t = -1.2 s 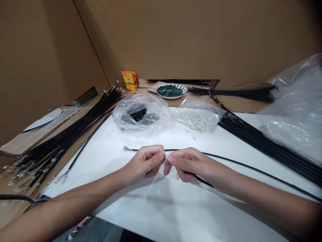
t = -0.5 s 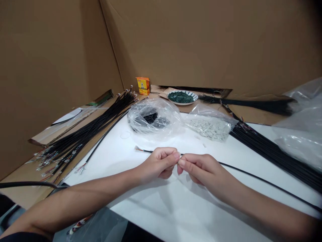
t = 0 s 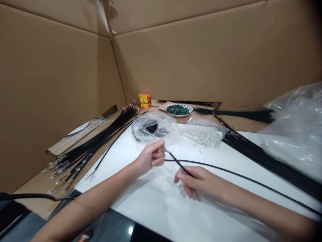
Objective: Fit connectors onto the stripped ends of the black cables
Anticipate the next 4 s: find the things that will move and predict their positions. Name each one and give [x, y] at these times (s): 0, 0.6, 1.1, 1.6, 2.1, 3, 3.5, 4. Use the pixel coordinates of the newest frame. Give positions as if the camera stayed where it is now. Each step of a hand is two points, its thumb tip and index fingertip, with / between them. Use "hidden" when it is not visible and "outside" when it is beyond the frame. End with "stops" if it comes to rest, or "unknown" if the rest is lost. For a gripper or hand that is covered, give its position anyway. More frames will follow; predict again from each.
black cable with wired ends: [186, 171] [206, 212] [98, 112] hidden hidden hidden hidden hidden
black cable with wired ends: hidden hidden hidden [281, 172] [308, 159] hidden [248, 141] [178, 198]
left hand: [165, 141]/[161, 150] [208, 164]/[223, 172] [98, 123]/[101, 115] unknown
right hand: [178, 171]/[176, 183] [195, 95]/[185, 100] [237, 147]/[241, 148] [241, 148]/[249, 149] [248, 135]/[258, 139] [293, 62]/[276, 66] [297, 173]/[296, 158] unknown

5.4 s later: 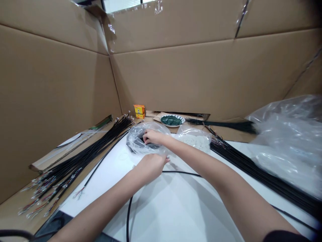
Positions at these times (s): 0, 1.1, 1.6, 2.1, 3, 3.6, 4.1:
black cable with wired ends: [129, 210] [132, 200] [135, 206] [139, 206] [143, 201] [141, 204] [140, 206]
left hand: [169, 160]/[163, 165] [161, 148]/[158, 156] [170, 157]/[165, 167] [172, 160]/[169, 172] [173, 158]/[172, 167] stops
right hand: [144, 143]/[145, 142] [157, 133]/[153, 130] [176, 161]/[173, 155] [174, 165]/[172, 164] [176, 158]/[176, 156] [176, 161]/[172, 159] [175, 161]/[172, 159]

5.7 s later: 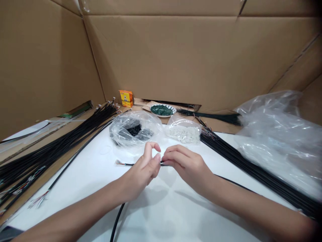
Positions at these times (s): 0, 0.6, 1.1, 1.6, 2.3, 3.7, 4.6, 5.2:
black cable with wired ends: [118, 216] [118, 210] [114, 220] [114, 222] [118, 221] [113, 219] [111, 223] [111, 220]
left hand: [159, 153]/[160, 156] [160, 160]/[151, 171] [157, 165]/[154, 174] [162, 156]/[159, 168] [166, 157]/[158, 171] [163, 155]/[160, 162] [160, 159]/[158, 164] [163, 160]/[164, 163]
right hand: [167, 162]/[163, 162] [169, 157]/[164, 157] [175, 160]/[166, 163] [177, 164]/[163, 164] [173, 154]/[172, 154] [166, 152]/[165, 146] [168, 155]/[170, 149] [170, 153]/[174, 152]

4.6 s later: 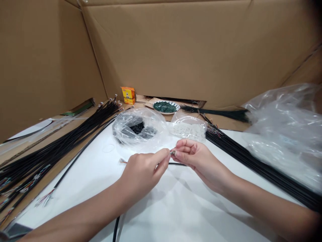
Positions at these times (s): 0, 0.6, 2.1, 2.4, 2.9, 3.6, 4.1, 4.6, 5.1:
black cable with wired ends: [117, 225] [117, 222] [119, 213] [119, 216] [120, 220] [120, 212] [120, 218] [121, 226] [116, 225]
small black connector sleeve: [173, 153] [177, 155] [175, 159] [174, 156] [161, 168] [159, 167] [164, 166] hidden hidden
left hand: [166, 158]/[163, 164] [169, 159]/[169, 163] [175, 158]/[173, 170] [171, 155]/[171, 168] [158, 145]/[170, 158] [157, 177]/[157, 183] [165, 168]/[161, 181] [172, 164]/[166, 170] [167, 153]/[165, 167]
right hand: [174, 154]/[176, 148] [177, 153]/[181, 151] [186, 154]/[181, 162] [182, 155]/[176, 156] [172, 163]/[167, 164] [172, 159]/[173, 162] [170, 163]/[171, 163] [173, 163]/[172, 166] [183, 145]/[185, 122]

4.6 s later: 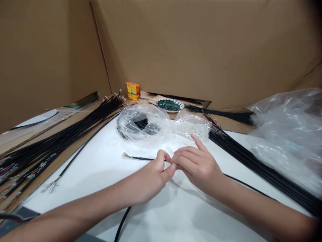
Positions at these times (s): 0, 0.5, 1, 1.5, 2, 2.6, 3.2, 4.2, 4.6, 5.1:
black cable with wired ends: [124, 216] [120, 215] [116, 214] [121, 216] [131, 219] [137, 213] [137, 207] [133, 211] [126, 225] [129, 221]
left hand: [177, 161]/[169, 166] [172, 150]/[169, 163] [163, 138]/[162, 145] [172, 148]/[170, 158] [174, 154]/[169, 163] [175, 156]/[172, 167] [175, 158]/[174, 167] [179, 161]/[175, 171] [175, 165]/[173, 161] [174, 157]/[170, 165]
right hand: [177, 160]/[176, 163] [189, 143]/[191, 120] [189, 151]/[193, 151] [186, 147]/[184, 150] [178, 159]/[174, 153] [179, 162]/[177, 161] [179, 163]/[176, 160] [178, 168]/[178, 165] [179, 163]/[179, 162] [176, 159]/[177, 158]

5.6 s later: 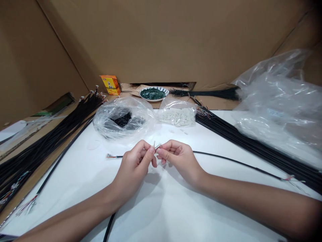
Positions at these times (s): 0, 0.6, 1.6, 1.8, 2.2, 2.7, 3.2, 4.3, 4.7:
left hand: [154, 149]/[152, 158] [155, 149]/[152, 156] [153, 146]/[149, 155] [154, 147]/[149, 155] [154, 148]/[150, 155] [155, 148]/[150, 157] [153, 146]/[149, 156] [159, 158]/[155, 159] [159, 161]/[157, 162]
right hand: [156, 152]/[160, 153] [158, 152]/[160, 151] [159, 151]/[159, 145] [157, 153]/[156, 147] [158, 151]/[158, 153] [159, 150]/[159, 146] [158, 152]/[160, 148] [161, 153]/[163, 155] [165, 156]/[169, 158]

